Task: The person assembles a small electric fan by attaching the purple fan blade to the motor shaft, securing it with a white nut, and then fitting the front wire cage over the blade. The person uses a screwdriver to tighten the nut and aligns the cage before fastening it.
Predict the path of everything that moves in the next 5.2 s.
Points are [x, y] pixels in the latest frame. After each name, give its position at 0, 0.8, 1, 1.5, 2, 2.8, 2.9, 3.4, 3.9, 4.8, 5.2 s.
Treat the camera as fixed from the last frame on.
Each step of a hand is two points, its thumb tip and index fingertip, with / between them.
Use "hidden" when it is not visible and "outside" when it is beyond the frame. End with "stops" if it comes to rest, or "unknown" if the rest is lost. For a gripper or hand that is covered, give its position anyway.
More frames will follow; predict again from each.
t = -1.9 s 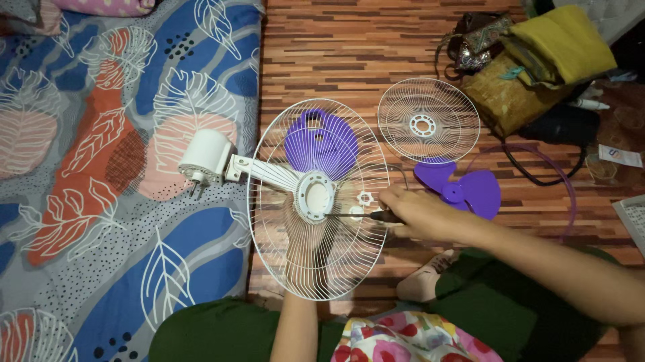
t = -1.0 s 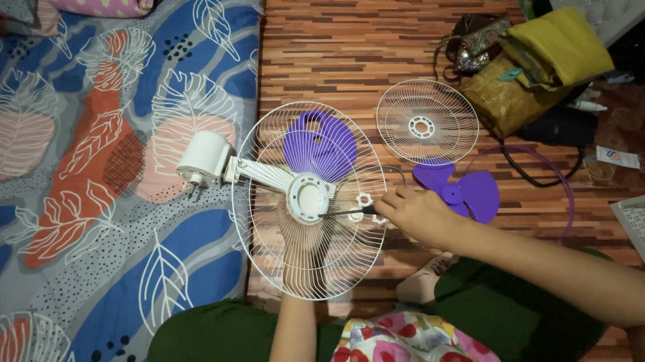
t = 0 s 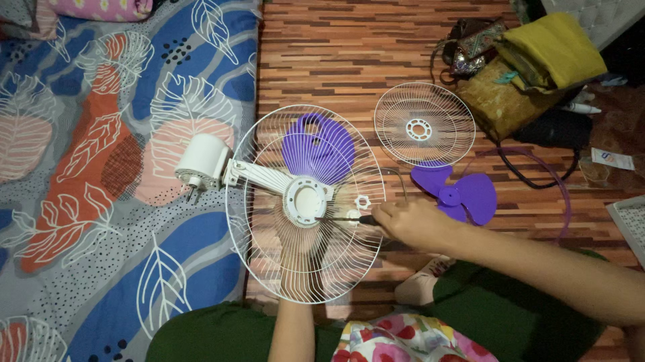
right hand: [377, 226]/[380, 212] [387, 222]/[362, 202] [378, 224]/[367, 204] [373, 235]/[376, 216] [378, 227]/[369, 212] [401, 231]/[372, 210] [393, 232]/[369, 211] [376, 221]/[375, 224] [387, 226]/[364, 209] [402, 227]/[375, 212] [373, 228]/[363, 213]

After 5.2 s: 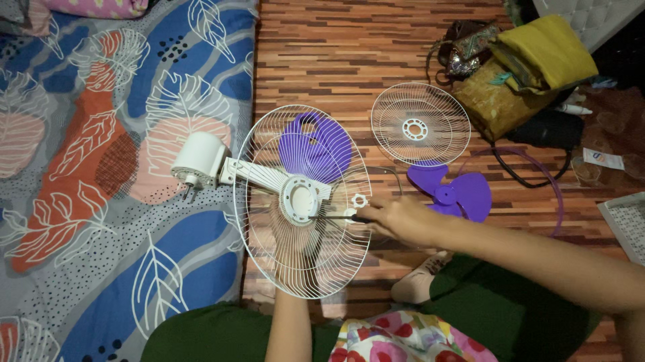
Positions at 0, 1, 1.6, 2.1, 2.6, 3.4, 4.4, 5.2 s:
white wire fan cage with solid hub: hidden hidden [304, 202] [302, 201] [308, 202] [306, 200] [367, 164] [351, 111]
black-handled screwdriver: [353, 217] [353, 217] [357, 217] [353, 216] [361, 222] [391, 186] [439, 189] [406, 169]
right hand: [370, 228]/[360, 213] [376, 225]/[361, 213] [376, 226]/[365, 207] [365, 226]/[366, 211] [372, 220]/[374, 223] [377, 202]/[381, 198] [422, 194]/[426, 190] [399, 168]/[396, 170]

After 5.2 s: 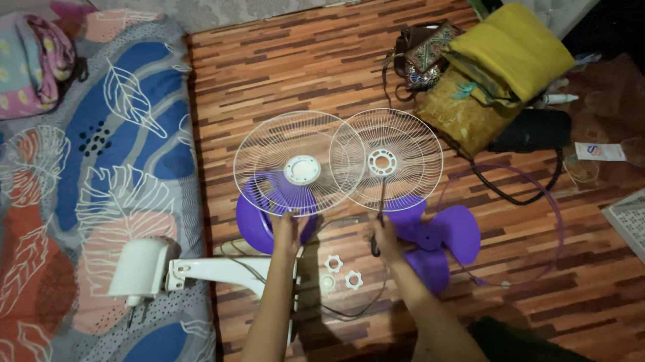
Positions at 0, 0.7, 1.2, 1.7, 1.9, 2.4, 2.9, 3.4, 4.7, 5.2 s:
white wire fan cage with solid hub: [301, 169] [286, 156] [284, 149] stops
black-handled screwdriver: [380, 215] [349, 224] [348, 229] [374, 237] [382, 241] [382, 245] hidden hidden [379, 251] [379, 251]
gray power cord with plug: [338, 220] [338, 220] [338, 220] [338, 220] [328, 229] [318, 245] [300, 224] [250, 294] [264, 246] [286, 245]
left hand: [294, 213]/[279, 198] [278, 188]/[265, 179] [269, 196]/[274, 195] [319, 242]/[316, 238] [320, 248]/[319, 247] [306, 263]/[311, 251] [272, 247]/[258, 234] [223, 251]/[219, 250] [250, 265]/[260, 256] [270, 227]/[267, 225]
right hand: [372, 216]/[370, 218] [343, 231]/[344, 231] [343, 239]/[345, 233] [370, 240]/[373, 232] [380, 247]/[386, 235] [380, 254]/[387, 235] [347, 243]/[349, 222] [363, 239]/[359, 222] [285, 255]/[290, 227] [313, 228]/[313, 225]

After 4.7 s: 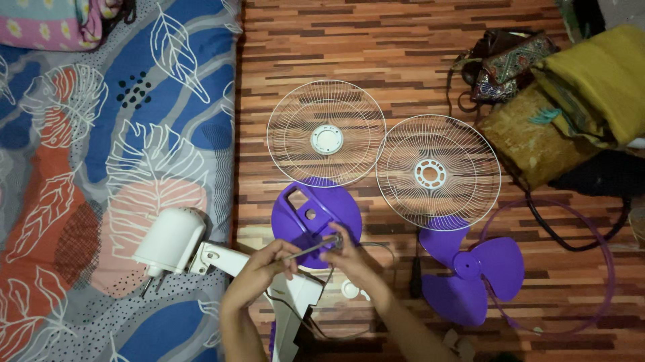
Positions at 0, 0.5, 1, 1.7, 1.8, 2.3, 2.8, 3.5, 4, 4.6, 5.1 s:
round purple fan base: [316, 219] [316, 219] [315, 222] [336, 241] [345, 247] [386, 302] [407, 343] outside outside outside outside
gray power cord with plug: [310, 249] [325, 247] [334, 252] [360, 268] [366, 275] [354, 283] [362, 284] [365, 300] [393, 260] [428, 205] [393, 260]
left hand: [287, 261]/[298, 254] [306, 220]/[301, 216] [310, 231]/[289, 227] [321, 241]/[303, 236] [330, 245]/[312, 238] [355, 279]/[340, 269] [353, 293]/[343, 283] [359, 300]/[357, 290] [348, 333]/[331, 299] [297, 319]/[295, 305] [307, 330]/[306, 314]
right hand: [319, 255]/[327, 224] [351, 231]/[350, 226] [366, 223]/[358, 226] [376, 225]/[371, 225] [373, 228]/[363, 224] [360, 253]/[355, 229] [478, 236]/[474, 223] [388, 267]/[387, 260] [388, 268]/[399, 269] [515, 221]/[506, 219] [405, 264]/[405, 251]

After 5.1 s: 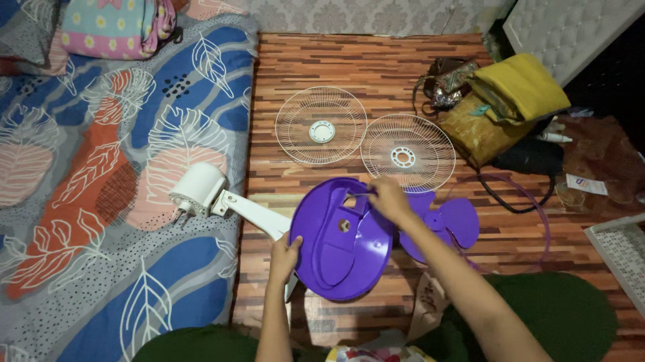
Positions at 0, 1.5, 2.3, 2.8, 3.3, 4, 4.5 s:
round purple fan base: [341, 239] [338, 244] [339, 245] [340, 250] [335, 246] [338, 251] [341, 254]
gray power cord with plug: [365, 192] [361, 188] [384, 189] [418, 195] [380, 164] [385, 191] [394, 175]
right hand: [373, 191]/[373, 184] [373, 188]/[377, 185] [439, 172]/[438, 159] [362, 208]/[364, 205] [429, 140]/[430, 137] [462, 178]/[467, 170] [375, 204]/[375, 204]

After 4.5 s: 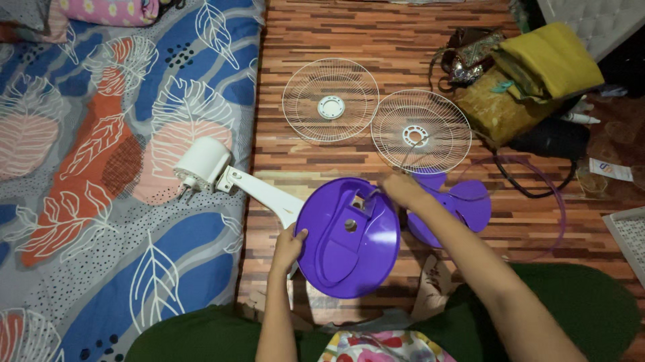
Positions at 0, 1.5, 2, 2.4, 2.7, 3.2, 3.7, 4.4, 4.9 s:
round purple fan base: [347, 238] [329, 249] [336, 254] [337, 255] [341, 257] [354, 249] [347, 236] [343, 222] [331, 220]
white fan stand with motor: [263, 192] [263, 192] [266, 190] [261, 194] [262, 196] [264, 185] [265, 178] stops
gray power cord with plug: [405, 159] [376, 141] stops
left hand: [306, 230]/[305, 223] [303, 242]/[299, 223] [300, 224]/[293, 220] [286, 224]/[270, 226] [284, 220]/[274, 224] [285, 204]/[292, 207] [285, 199]/[299, 201] [279, 193]/[297, 189] [280, 195]/[300, 192]
right hand: [384, 189]/[383, 189] [333, 233]/[338, 226] [334, 240]/[341, 224] [335, 238]/[341, 222] [340, 240]/[345, 228] [354, 238]/[353, 233] [358, 210]/[352, 209] [351, 201]/[366, 179] [338, 203]/[359, 166]

